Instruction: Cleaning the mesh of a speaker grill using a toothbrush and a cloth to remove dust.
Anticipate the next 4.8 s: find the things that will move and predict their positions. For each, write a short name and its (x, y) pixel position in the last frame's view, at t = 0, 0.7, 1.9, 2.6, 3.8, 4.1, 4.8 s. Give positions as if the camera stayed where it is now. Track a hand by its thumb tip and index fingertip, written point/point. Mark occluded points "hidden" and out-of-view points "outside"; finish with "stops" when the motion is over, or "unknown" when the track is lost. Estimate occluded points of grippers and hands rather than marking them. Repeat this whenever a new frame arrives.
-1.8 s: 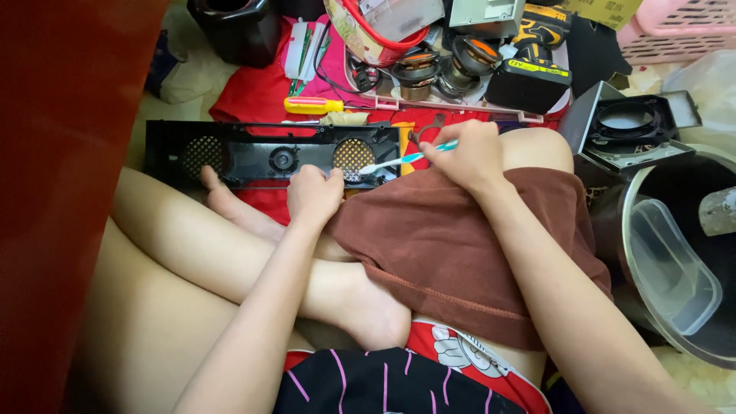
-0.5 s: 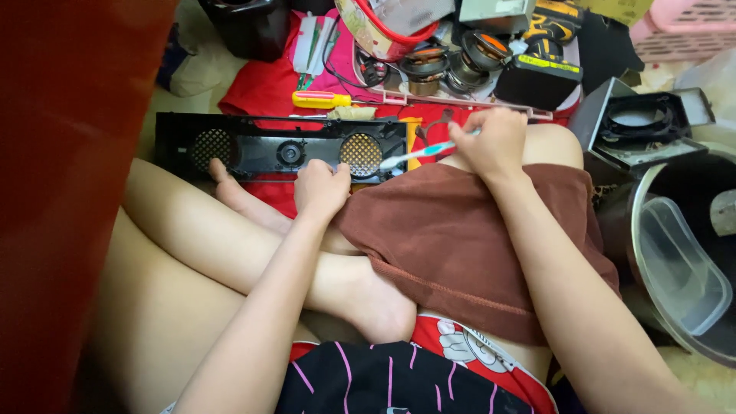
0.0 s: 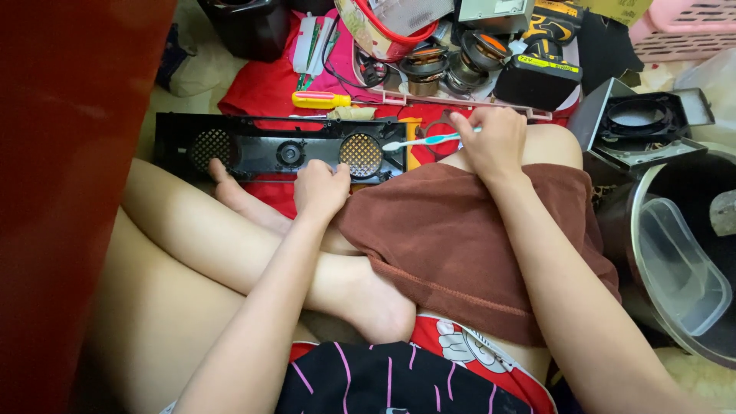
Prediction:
white and teal toothbrush: (437, 139) (410, 132) (415, 128) (421, 136) (370, 152) (352, 143) (407, 156)
brown cloth: (477, 244) (477, 244) (477, 244) (477, 244) (498, 242) (490, 245) (496, 248)
left hand: (339, 169)/(342, 194) (341, 168)/(341, 192) (342, 166)/(342, 190) (346, 168)/(345, 191) (382, 170)/(390, 178) (362, 157)/(383, 168) (391, 180)/(407, 185)
right hand: (453, 117)/(468, 130) (435, 134)/(435, 124) (433, 133)/(437, 118) (431, 135)/(423, 128) (407, 185)/(420, 141) (412, 198)/(406, 194) (462, 203)/(472, 203)

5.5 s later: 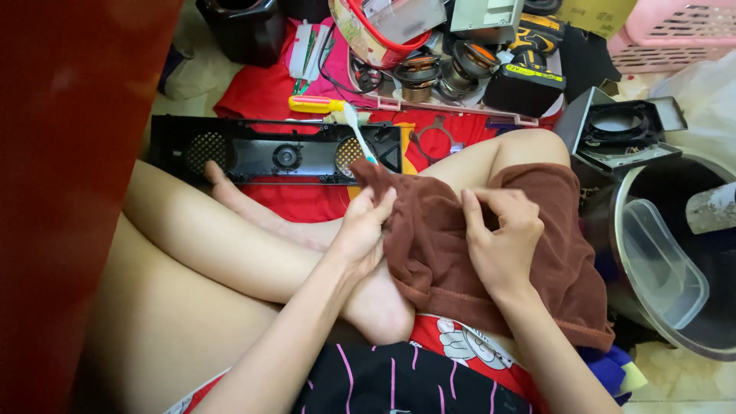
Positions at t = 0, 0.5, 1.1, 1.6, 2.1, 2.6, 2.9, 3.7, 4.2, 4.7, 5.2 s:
white and teal toothbrush: (368, 155) (412, 156) (452, 116) (437, 134) (396, 188) (410, 166) (391, 158) (393, 168) (405, 167) (425, 163) (411, 149)
brown cloth: (489, 250) (492, 250) (497, 260) (461, 256) (466, 252) (471, 256) (490, 250) (488, 250) (489, 255) (461, 262) (461, 262)
left hand: (390, 187)/(398, 180) (403, 191)/(417, 200) (432, 259)/(438, 246) (290, 234)/(290, 191) (373, 222)/(346, 216) (385, 210)/(362, 203) (394, 195)/(400, 186) (410, 191)/(409, 175) (416, 193)/(418, 171) (383, 234)/(356, 187) (322, 181)/(299, 140)
right hand: (465, 192)/(464, 199) (412, 171)/(413, 169) (456, 116)/(448, 116) (434, 155)/(432, 152) (407, 219)/(406, 185) (402, 194)/(427, 204) (414, 196)/(404, 155) (418, 203)/(408, 200) (431, 209)/(414, 192) (432, 175)/(435, 187) (434, 155)/(435, 158)

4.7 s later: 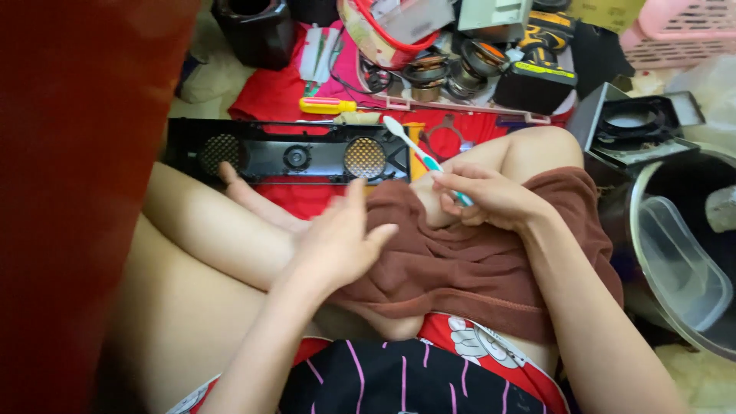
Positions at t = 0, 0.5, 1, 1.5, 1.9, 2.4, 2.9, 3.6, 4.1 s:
white and teal toothbrush: (428, 160) (414, 147) (432, 156) stops
left hand: (387, 231)/(360, 185) (326, 180)/(304, 140) (354, 177)/(342, 168) (347, 176)/(344, 182) (346, 173)/(347, 184) stops
right hand: (435, 171)/(438, 183) (437, 152)/(439, 155) (435, 149)/(470, 145) (429, 153)/(458, 155) (434, 149)/(463, 150) (435, 146)/(463, 148) (435, 154)/(460, 146) stops

